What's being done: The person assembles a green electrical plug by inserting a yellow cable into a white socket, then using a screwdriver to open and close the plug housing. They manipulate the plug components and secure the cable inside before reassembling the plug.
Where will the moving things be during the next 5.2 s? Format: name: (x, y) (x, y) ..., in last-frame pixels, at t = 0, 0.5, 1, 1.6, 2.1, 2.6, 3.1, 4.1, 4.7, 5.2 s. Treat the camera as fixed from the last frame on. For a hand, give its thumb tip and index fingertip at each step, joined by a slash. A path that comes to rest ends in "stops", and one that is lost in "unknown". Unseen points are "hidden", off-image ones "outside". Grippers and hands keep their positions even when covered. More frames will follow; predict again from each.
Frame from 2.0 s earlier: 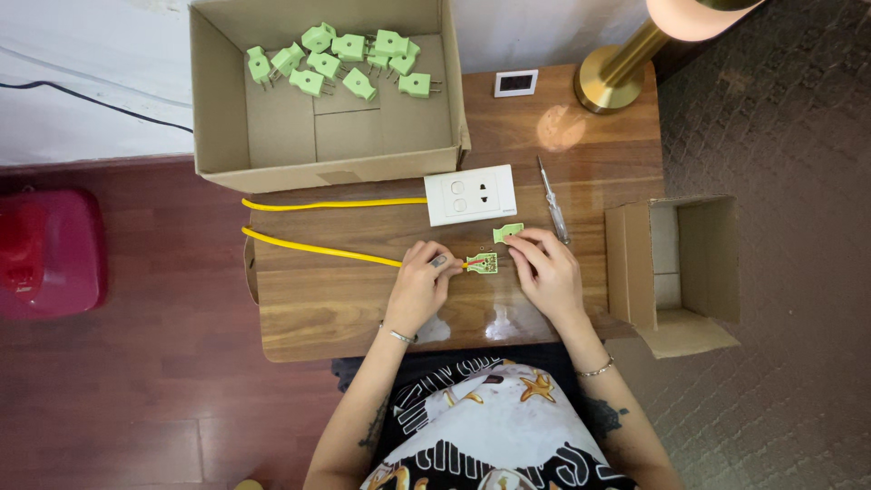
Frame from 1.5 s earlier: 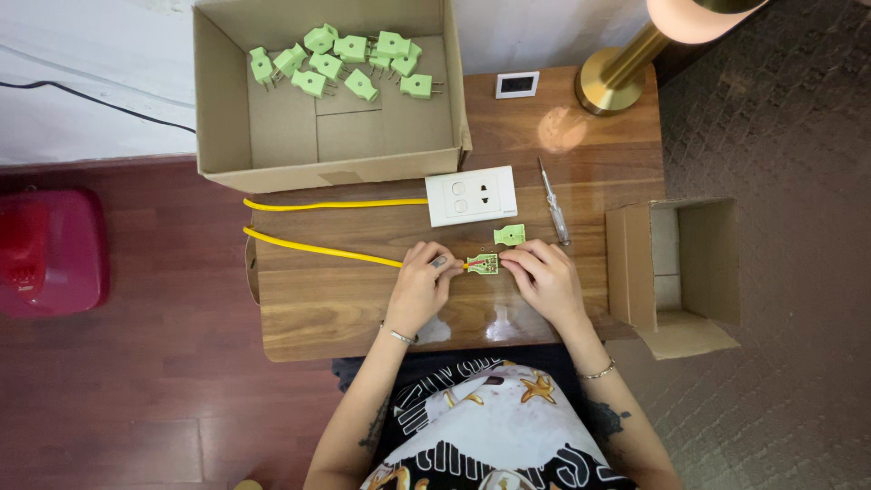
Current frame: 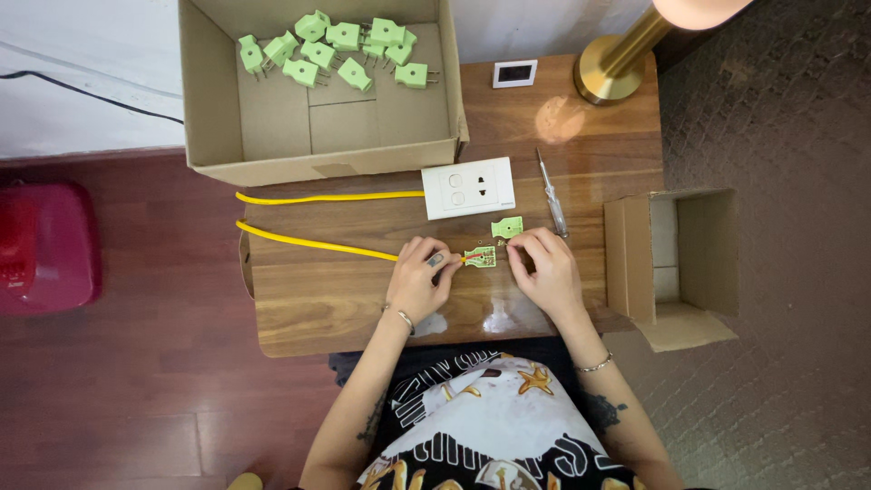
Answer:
left hand: (460, 261)/(457, 263) (459, 261)/(456, 264) (458, 261)/(456, 263) (458, 261)/(456, 263) (458, 262)/(457, 263) (452, 266)/(457, 264) (440, 264)/(448, 262) (446, 236)/(457, 229) (443, 240)/(453, 234) (474, 270)/(474, 250)
right hand: (511, 247)/(509, 247) (507, 253)/(506, 250) (500, 263)/(501, 262) (508, 260)/(512, 261) (509, 254)/(511, 255) (492, 266)/(494, 247) stops

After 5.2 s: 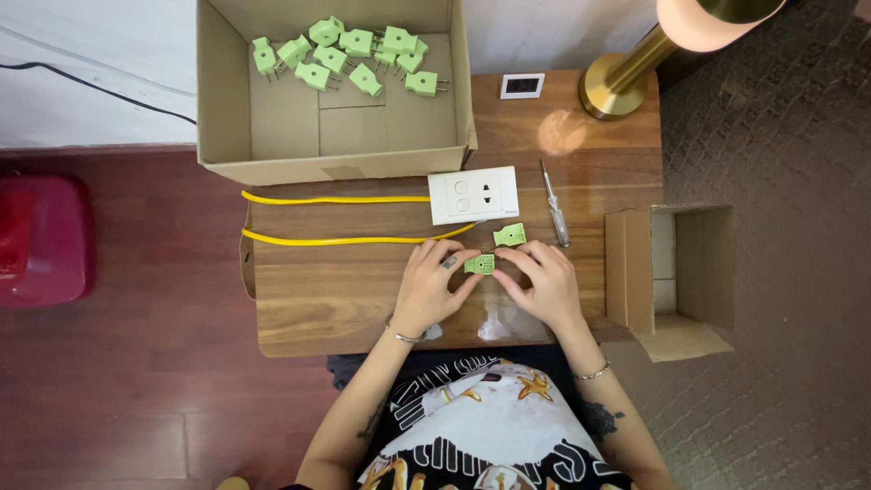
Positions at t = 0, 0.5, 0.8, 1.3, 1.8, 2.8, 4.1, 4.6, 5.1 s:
right hand: (495, 270)/(496, 254) (514, 264)/(513, 261) (512, 263)/(512, 261) (508, 265)/(507, 264) (500, 268)/(499, 268) (502, 264)/(501, 262) (512, 256)/(514, 253) (505, 257)/(505, 258) (503, 260)/(503, 260)

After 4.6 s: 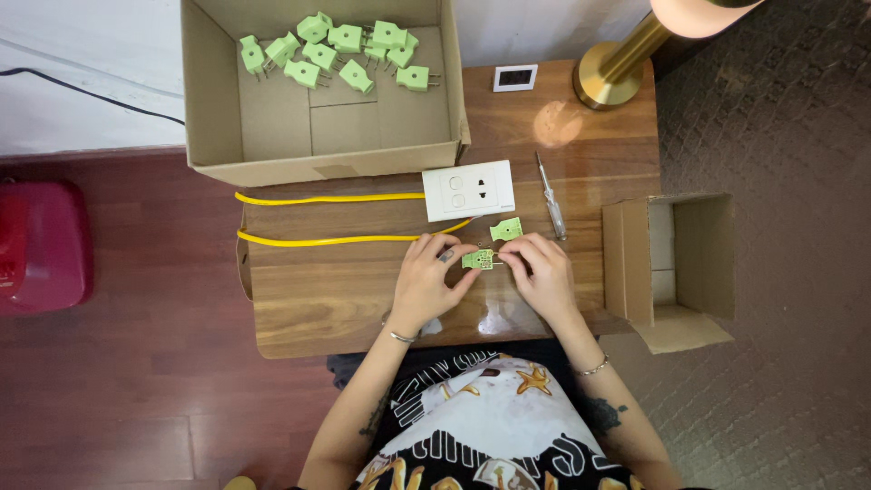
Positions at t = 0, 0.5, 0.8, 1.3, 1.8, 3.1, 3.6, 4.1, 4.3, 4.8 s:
green plug cover: (506, 230) (506, 230) (506, 230) (505, 228) (503, 237) (509, 236) (490, 252) (482, 258) stops
right hand: (500, 252)/(501, 253) (499, 255)/(498, 255) (499, 253)/(497, 253) (512, 241)/(503, 227) (510, 246)/(505, 236) (505, 247)/(516, 225) (489, 263)/(493, 241) (483, 270)/(484, 248) stops

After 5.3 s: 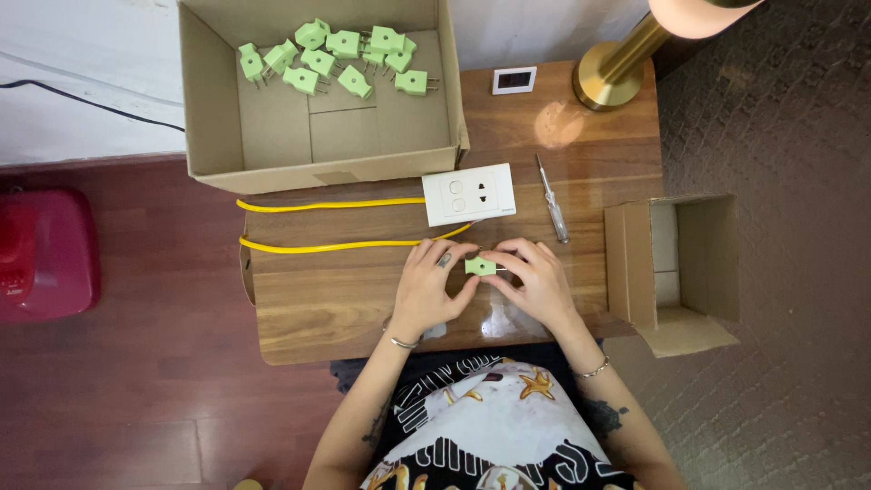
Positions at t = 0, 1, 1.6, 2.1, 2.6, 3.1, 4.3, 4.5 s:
left hand: (478, 280)/(478, 252) (474, 272)/(473, 264) (477, 276)/(475, 259) (470, 270)/(476, 256) (455, 264)/(456, 255) (455, 261)/(453, 258) (479, 270)/(477, 266) (479, 271)/(478, 264)

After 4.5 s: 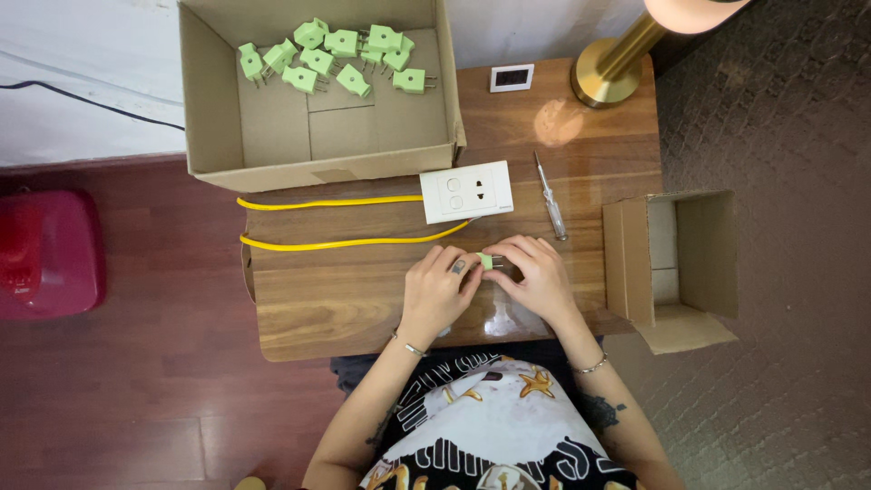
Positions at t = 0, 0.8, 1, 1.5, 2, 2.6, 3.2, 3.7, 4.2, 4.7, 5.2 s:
green plug base: (486, 261) (484, 263) (483, 261) (486, 265) (487, 267) (473, 251) stops
green plug cover: (486, 263) (484, 264) (483, 262) (486, 266) (487, 268) (476, 252) (474, 246) (476, 247) (475, 245) (475, 246) (475, 254)
right hand: (482, 272)/(485, 252) (482, 271)/(486, 252) (482, 272)/(485, 252) (483, 273)/(486, 254) (483, 275)/(485, 257) (507, 257)/(499, 240) (494, 253)/(492, 246) (493, 250)/(491, 248) (496, 250)/(494, 251) (484, 253)/(484, 255) (478, 254)/(484, 253)

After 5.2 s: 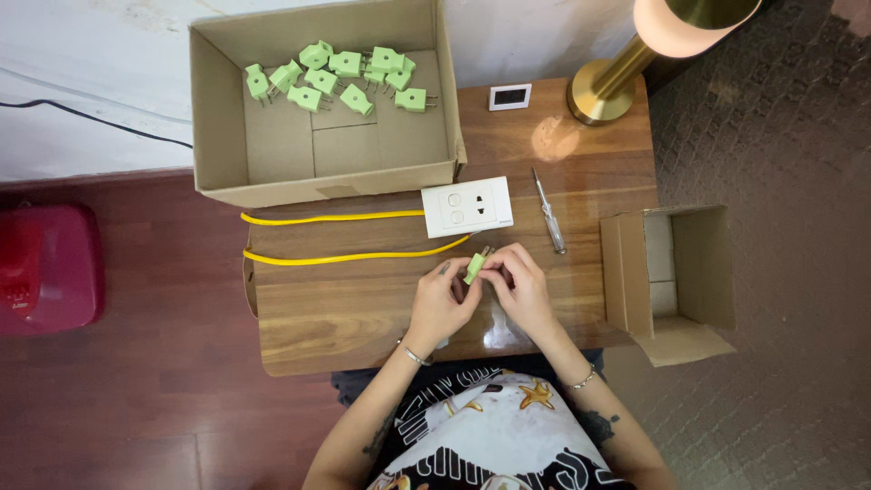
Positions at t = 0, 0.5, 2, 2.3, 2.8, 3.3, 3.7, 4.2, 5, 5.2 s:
clear-handled screwdriver: (547, 211) (547, 211) (520, 283) (518, 285) (515, 286) (513, 286) (512, 286) (510, 282) stops
right hand: (478, 269)/(484, 268) (518, 250)/(521, 247) (536, 302)/(535, 294) (528, 301)/(524, 294) (528, 303)/(521, 298) (525, 304)/(519, 297) (525, 303)/(518, 296) (521, 296)/(518, 282) (529, 289)/(525, 266) (526, 292)/(524, 268)

